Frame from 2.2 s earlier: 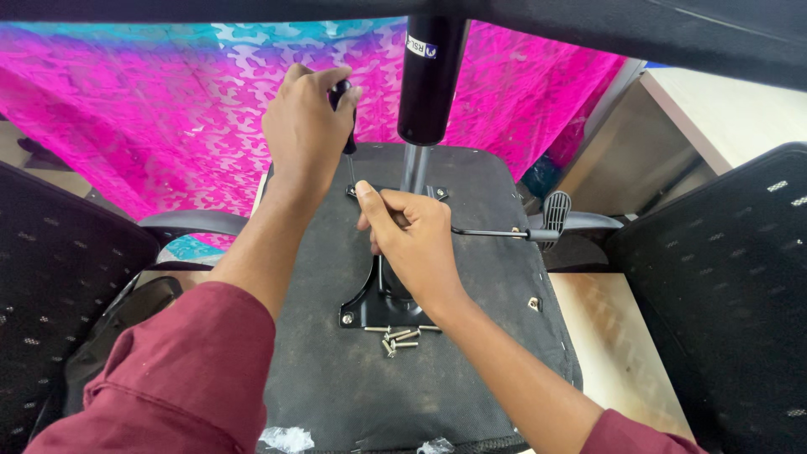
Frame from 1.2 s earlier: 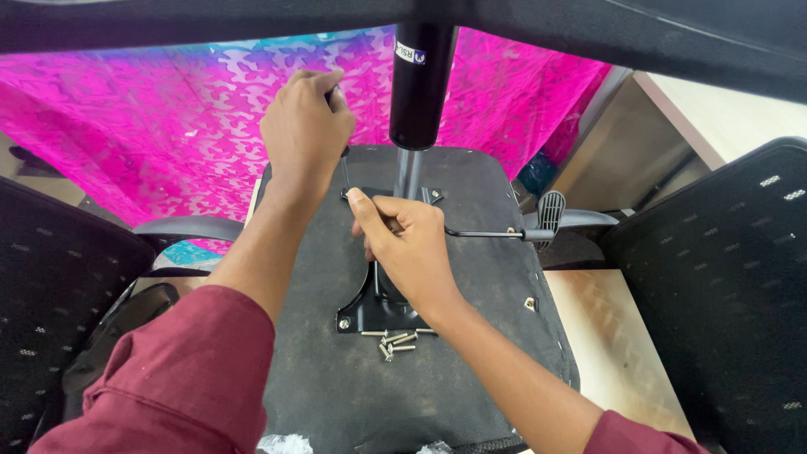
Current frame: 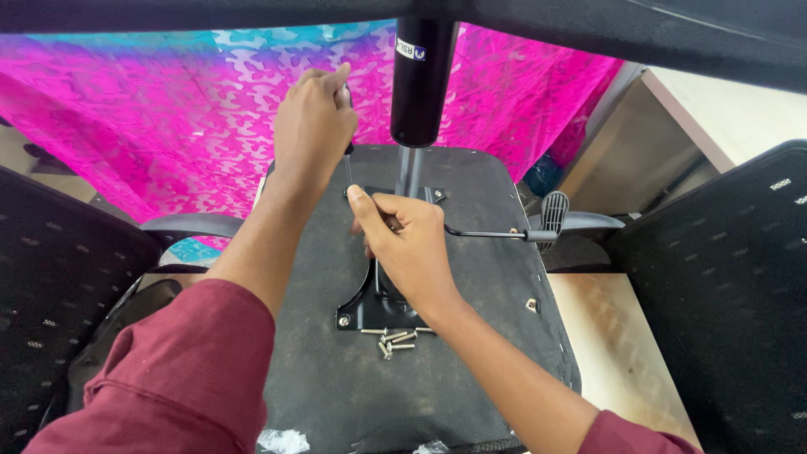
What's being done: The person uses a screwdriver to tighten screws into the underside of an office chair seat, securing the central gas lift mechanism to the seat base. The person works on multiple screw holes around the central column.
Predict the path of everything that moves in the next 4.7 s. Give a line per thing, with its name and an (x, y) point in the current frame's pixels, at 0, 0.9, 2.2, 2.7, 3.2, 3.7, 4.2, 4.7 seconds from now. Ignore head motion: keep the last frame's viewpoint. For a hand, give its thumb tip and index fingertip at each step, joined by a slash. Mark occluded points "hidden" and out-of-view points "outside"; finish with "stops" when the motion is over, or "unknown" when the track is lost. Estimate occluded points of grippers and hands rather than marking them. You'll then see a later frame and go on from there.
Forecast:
black-handled screwdriver: (347, 136) (349, 136) (346, 135) (345, 136) (317, 152) (434, 243) (597, 292) (620, 321)
left hand: (346, 83)/(349, 58) (352, 84)/(349, 57) (357, 97)/(342, 75) (353, 96)/(353, 74) (321, 100)/(316, 66) (442, 267)/(403, 190) (384, 371)/(398, 342) (383, 371)/(385, 344)
right hand: (353, 193)/(358, 236) (353, 194)/(360, 239) (353, 192)/(358, 234) (352, 193)/(357, 235) (401, 179)/(392, 170) (423, 271)/(431, 206) (629, 252)/(631, 231) (657, 282)/(658, 265)

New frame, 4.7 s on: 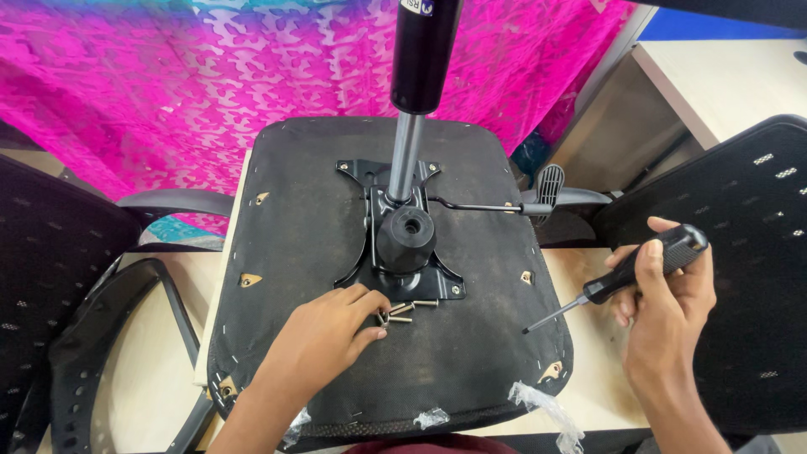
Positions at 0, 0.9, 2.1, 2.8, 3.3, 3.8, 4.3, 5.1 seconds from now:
black-handled screwdriver: (614, 280) (584, 272) (669, 291) (651, 318) stops
silver screw: (382, 323) (386, 306) (555, 365) (559, 374) stops
left hand: (383, 336)/(384, 310) (387, 312)/(381, 303) (553, 371)/(555, 358) (561, 384)/(555, 370) (561, 380)/(558, 366) (561, 380)/(566, 363) (562, 377)/(562, 366) (567, 384)/(559, 363)
right hand: (651, 241)/(652, 225) (588, 247)/(598, 225) (714, 253)/(730, 227) (689, 271)/(695, 254) (683, 275)/(696, 254) (694, 275)/(706, 255) (697, 279)/(719, 259) (685, 278)/(716, 254)

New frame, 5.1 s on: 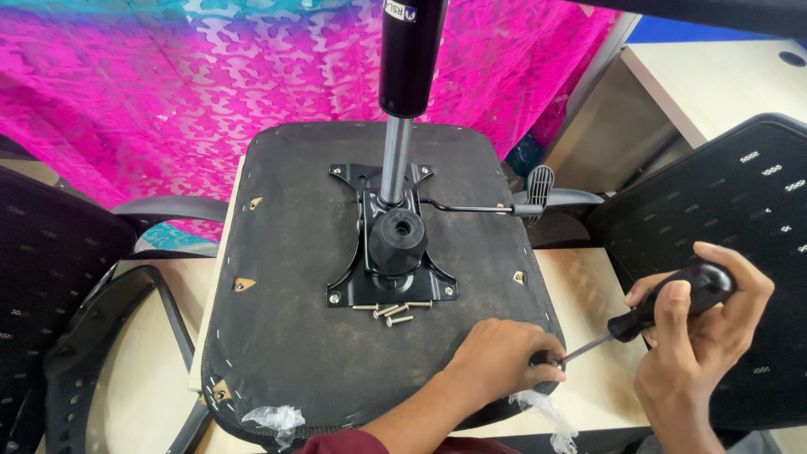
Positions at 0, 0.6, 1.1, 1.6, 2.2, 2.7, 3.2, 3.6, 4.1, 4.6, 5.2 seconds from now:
black-handled screwdriver: (643, 317) (625, 317) (613, 318) (614, 320) (620, 318) (620, 316) (615, 318) (617, 319) (622, 318) (615, 313) (624, 316)
right hand: (675, 271)/(705, 247) (684, 287)/(679, 256) (659, 283)/(656, 258) (651, 270)/(649, 258) (666, 271)/(658, 257) (655, 257)/(661, 251) (645, 263)/(655, 260) (652, 261)/(654, 252) (664, 261)/(660, 256) (661, 264)/(658, 247) (684, 265)/(660, 250)

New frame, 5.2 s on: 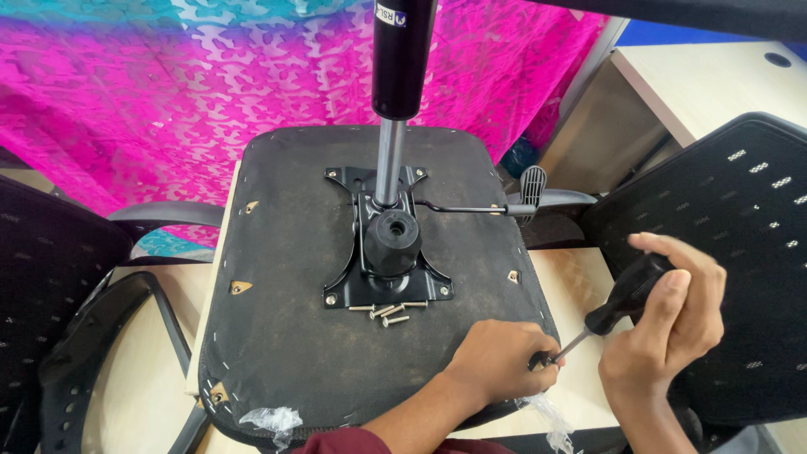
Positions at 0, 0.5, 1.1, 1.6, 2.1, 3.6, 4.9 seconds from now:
left hand: (552, 371)/(555, 365) (551, 370)/(554, 365) (552, 370)/(555, 365) (551, 371)/(554, 365) (554, 372)/(554, 361) (609, 336)/(596, 309) (612, 346)/(597, 301)
right hand: (668, 259)/(645, 246) (639, 262)/(648, 251) (677, 267)/(658, 246) (650, 252)/(652, 253) (670, 265)/(651, 244) (632, 251)/(642, 245) (643, 273)/(659, 252)

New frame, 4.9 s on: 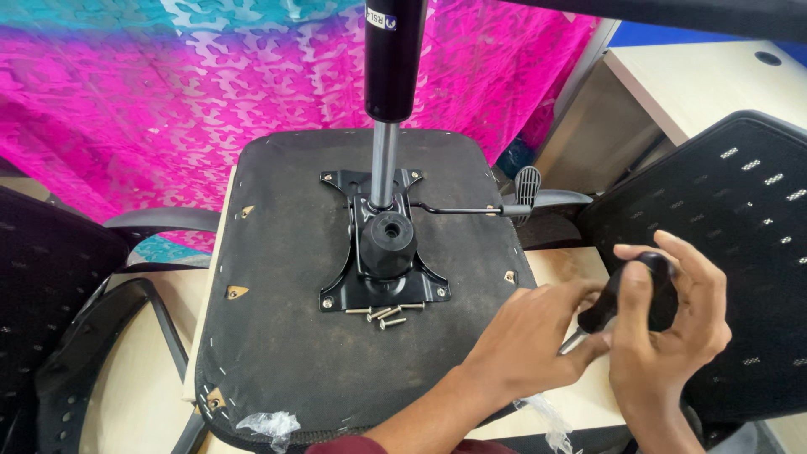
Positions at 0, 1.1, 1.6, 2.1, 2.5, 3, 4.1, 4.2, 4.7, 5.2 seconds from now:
left hand: (609, 343)/(593, 298) (606, 339)/(592, 296) (603, 334)/(596, 305) (602, 335)/(592, 285) (604, 334)/(591, 278) (604, 331)/(592, 299) (600, 331)/(595, 293) (600, 334)/(592, 276) (601, 337)/(588, 297) (605, 331)/(582, 304)
right hand: (637, 269)/(653, 248) (630, 261)/(634, 248) (629, 258)/(634, 250) (637, 274)/(631, 249) (624, 260)/(627, 243) (615, 262)/(623, 246) (625, 269)/(617, 244) (622, 270)/(619, 250) (601, 265)/(618, 255) (639, 279)/(626, 246)

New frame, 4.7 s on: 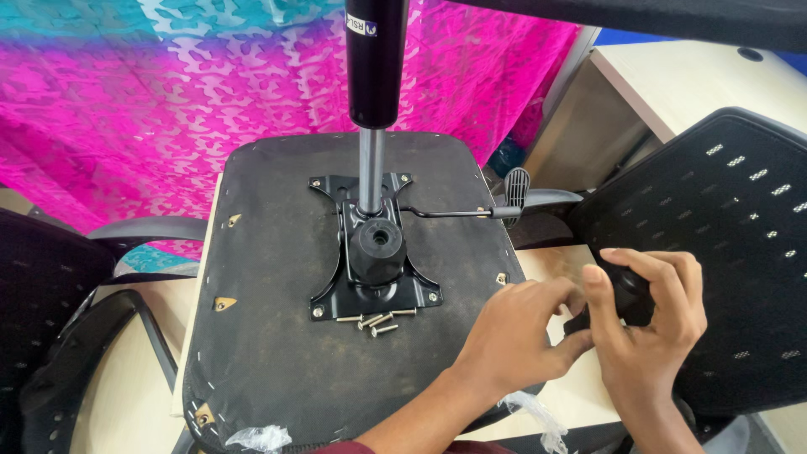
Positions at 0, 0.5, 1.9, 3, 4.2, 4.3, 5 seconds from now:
black-handled screwdriver: (586, 315) (589, 313) (573, 312) (576, 282) (574, 278) (574, 278) (576, 237)
silver screw: (403, 311) (403, 311) (403, 311) (447, 312) hidden hidden (504, 271)
left hand: (597, 341)/(583, 300) (601, 335)/(578, 307) (550, 330)/(534, 295) (447, 315)/(439, 310) (492, 279)/(515, 269) (505, 278)/(516, 271) (508, 275)/(507, 265)
right hand: (596, 268)/(613, 257) (634, 283)/(620, 249) (574, 270)/(599, 250) (603, 252)/(618, 230) (601, 246)/(616, 224) (601, 245)/(616, 223) (594, 212)/(615, 193)

